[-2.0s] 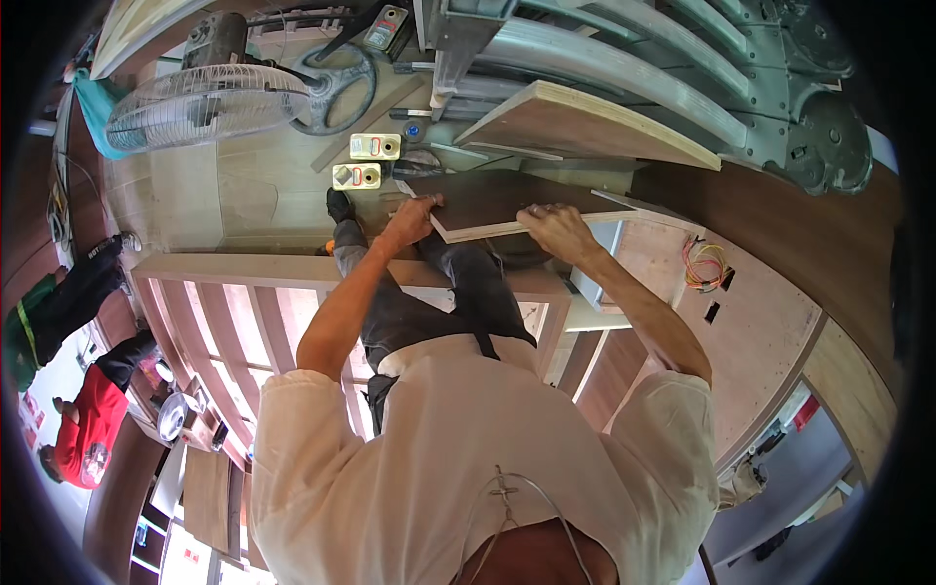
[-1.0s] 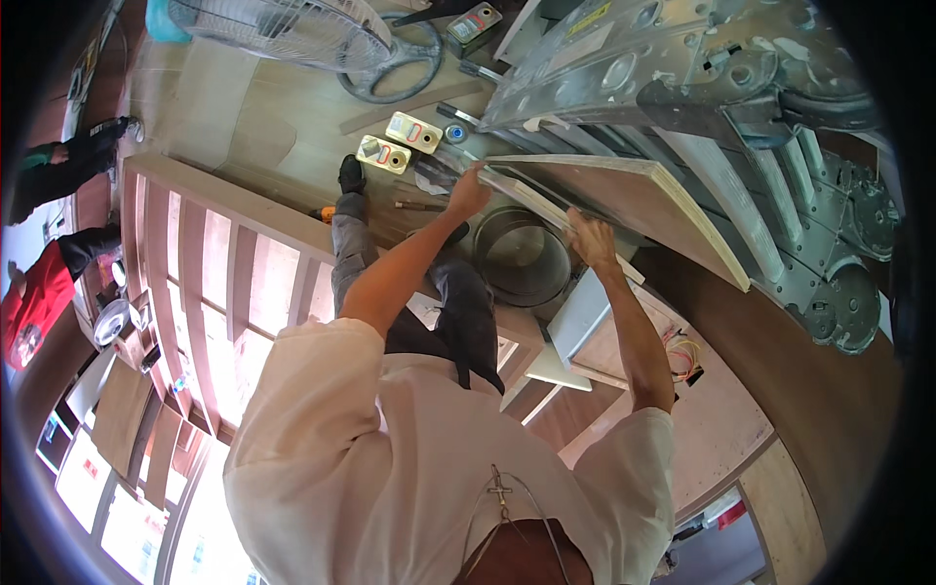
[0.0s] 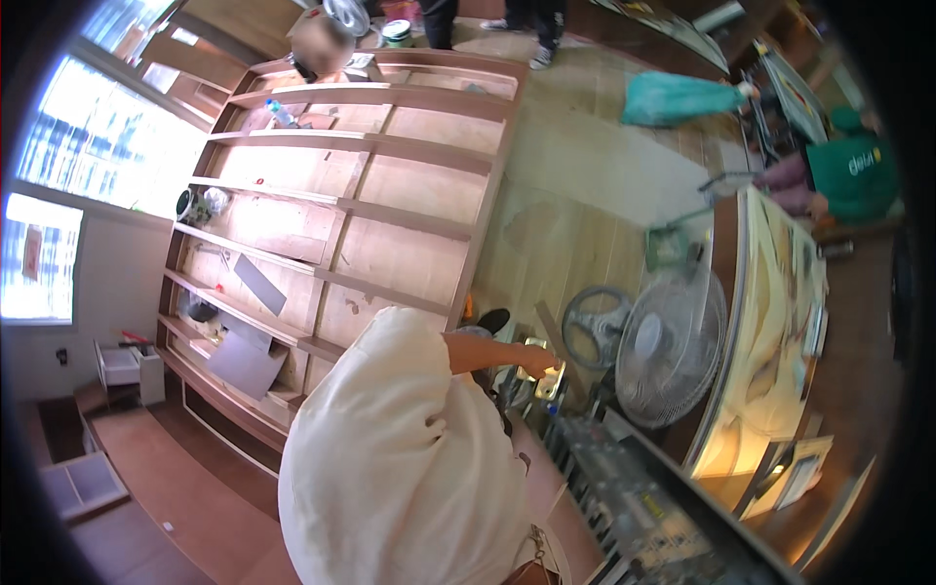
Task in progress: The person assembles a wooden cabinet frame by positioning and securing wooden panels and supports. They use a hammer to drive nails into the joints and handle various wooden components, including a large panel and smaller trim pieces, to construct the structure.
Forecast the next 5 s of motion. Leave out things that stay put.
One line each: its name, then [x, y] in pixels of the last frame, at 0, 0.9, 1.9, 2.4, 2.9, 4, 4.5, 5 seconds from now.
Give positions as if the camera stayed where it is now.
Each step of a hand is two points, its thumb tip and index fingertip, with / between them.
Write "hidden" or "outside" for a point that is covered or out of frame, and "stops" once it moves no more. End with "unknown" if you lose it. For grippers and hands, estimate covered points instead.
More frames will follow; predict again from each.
rectangular metal can: [361, 67] [361, 67] [361, 67] [361, 67] [361, 67] [365, 68] [393, 31] [476, 120]
left hand: [540, 375]/[556, 369] [473, 253]/[474, 245] [469, 193]/[463, 197] [460, 215]/[453, 221] [393, 147]/[382, 159] [390, 145]/[382, 155] [387, 143]/[378, 151] [416, 168]/[408, 177]
right hand: [517, 456]/[524, 454] [540, 216]/[540, 208] [542, 148]/[537, 145] [497, 105]/[493, 102] [463, 95]/[460, 94] [369, 62]/[372, 59] [403, 6]/[405, 7] [497, 90]/[493, 85]

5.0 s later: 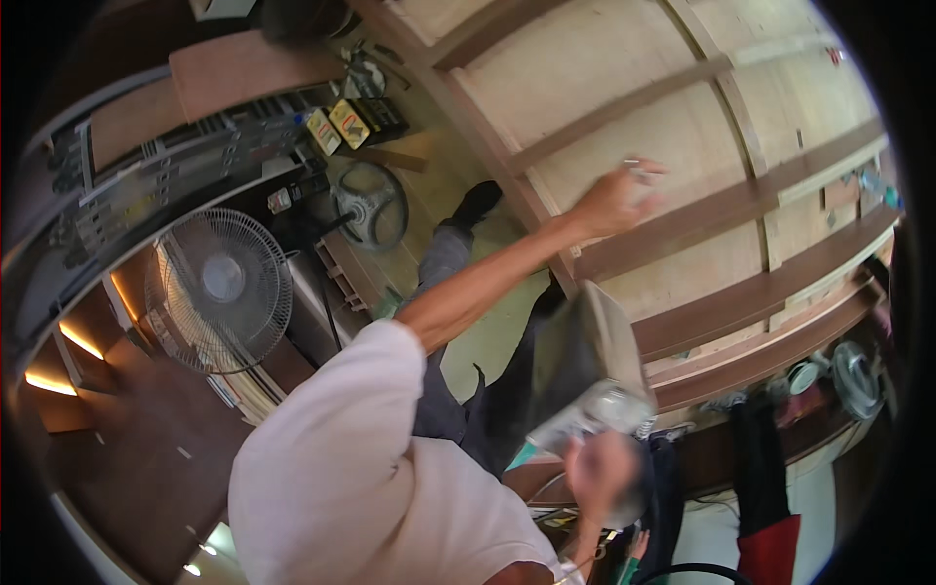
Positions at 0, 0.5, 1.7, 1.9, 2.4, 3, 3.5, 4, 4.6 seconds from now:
rectangular metal can: [589, 373] [372, 199] [387, 207] [387, 207] hidden hidden hidden hidden hidden
left hand: [659, 200]/[662, 174] [361, 235]/[362, 230] [387, 254]/[391, 251] [363, 200]/[367, 196] [348, 98]/[349, 100] outside outside outside [328, 74]/[334, 75]
right hand: [578, 441]/[586, 451] [393, 239]/[398, 236] [427, 200]/[427, 182] [512, 161]/[518, 144] [547, 167]/[564, 161] [451, 6]/[471, 0] unknown

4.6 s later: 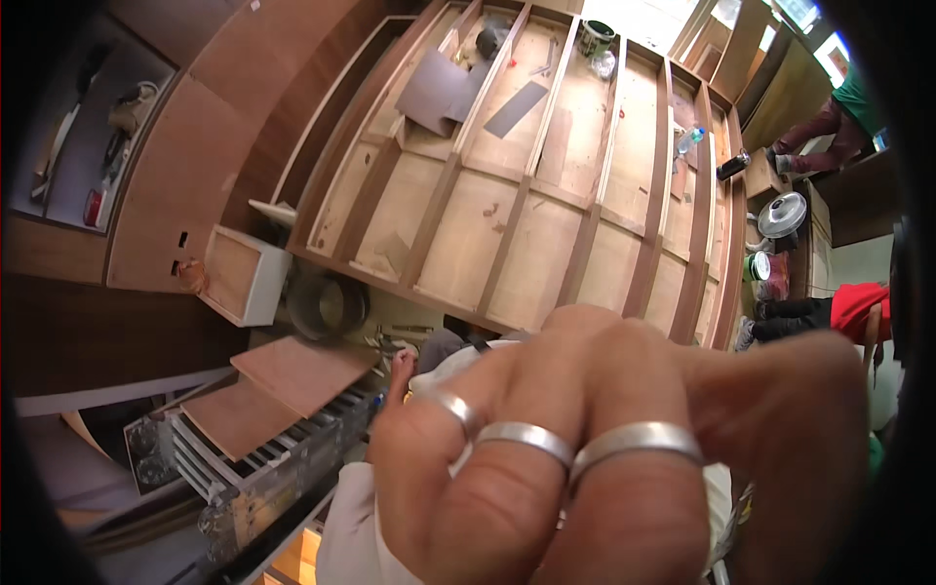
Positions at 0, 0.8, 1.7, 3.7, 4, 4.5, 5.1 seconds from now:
brown and grey laminate sheets: [439, 91] [439, 91] [439, 91] [541, 122] [565, 115] [536, 127] [326, 179]
left hand: [413, 349]/[413, 349] [390, 277]/[392, 282] [389, 159]/[379, 157] [375, 253]/[374, 255] [431, 270]/[434, 273] [444, 190]/[462, 194] [302, 269]/[303, 260]
right hand: [708, 574]/[716, 535] [344, 65]/[331, 59] [441, 131]/[441, 138] [577, 157]/[597, 152] [661, 125]/[665, 124] [683, 120]/[681, 105] [350, 118]/[353, 95]

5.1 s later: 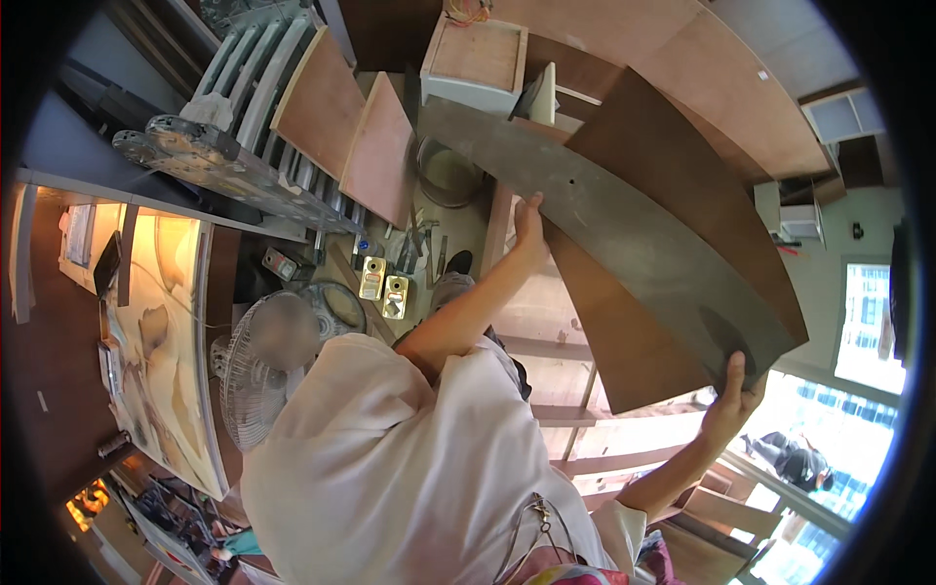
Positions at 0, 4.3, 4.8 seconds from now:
right hand: [743, 354]/[751, 336] [741, 376]/[734, 378] [745, 390]/[740, 392]

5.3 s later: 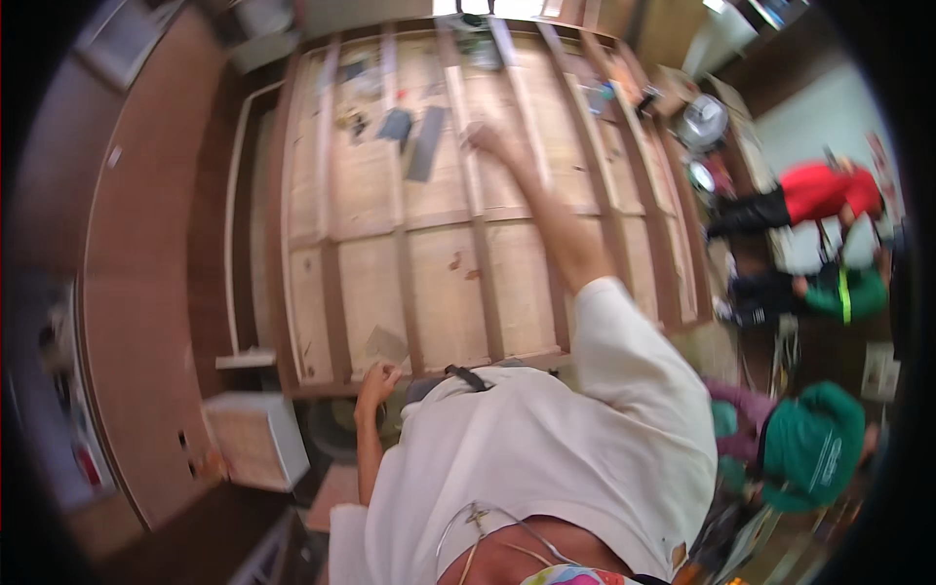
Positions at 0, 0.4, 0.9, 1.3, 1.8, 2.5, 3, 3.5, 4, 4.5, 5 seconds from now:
narrow plywood plank: [456, 175] [456, 175] [456, 175] [456, 175] [456, 175] [456, 175] [456, 175] [459, 173] [474, 154] [417, 249] [318, 363]
left hand: [399, 372]/[391, 368] [396, 377]/[388, 372] [482, 330]/[473, 320] [480, 385]/[471, 377] [444, 393]/[440, 392] [424, 440]/[423, 441] [383, 267]/[371, 267] [378, 228]/[363, 227] [379, 233]/[364, 231] [376, 227]/[360, 225] [352, 382]/[348, 381]
right hand: [473, 146]/[474, 132] [544, 394]/[545, 391] [553, 321]/[550, 312] [589, 369]/[588, 364] [555, 405]/[551, 402] [485, 323]/[478, 317] [505, 298]/[504, 293] [465, 198]/[478, 198] [487, 196]/[492, 197] [436, 288]/[443, 288] [367, 374]/[369, 373]

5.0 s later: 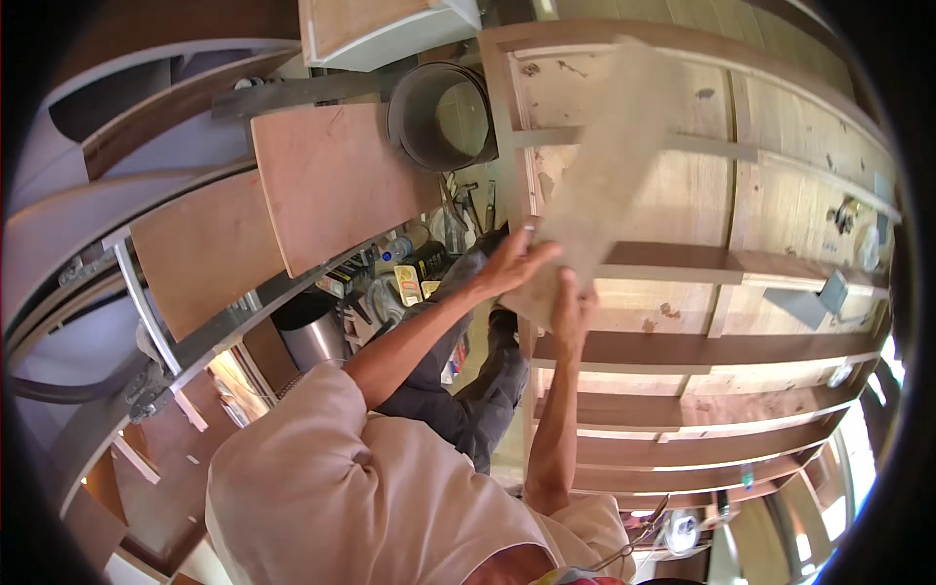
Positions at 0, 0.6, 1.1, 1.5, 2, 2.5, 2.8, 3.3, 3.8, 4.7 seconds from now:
narrow plywood plank: [600, 183] [416, 144] [440, 140] [440, 140] [440, 140] [440, 140] [440, 140] [440, 140] [440, 140] hidden
folded grey sandpaper sheet: [834, 292] [834, 292] [834, 292] [834, 292] [834, 292] [835, 287] [792, 311] [790, 288] [796, 303] [710, 304]
left hand: [559, 251]/[559, 229] [411, 177]/[416, 179] [436, 137]/[427, 129] [738, 138]/[741, 122] [777, 162]/[776, 142] stops
right hand: [568, 276]/[567, 265] [589, 249]/[597, 240] [656, 247]/[669, 246] [738, 262]/[742, 287] [735, 263]/[733, 281] [807, 288]/[814, 302] [774, 313]/[767, 308] [776, 285]/[769, 289] [785, 297]/[778, 300] [765, 319]/[765, 326]

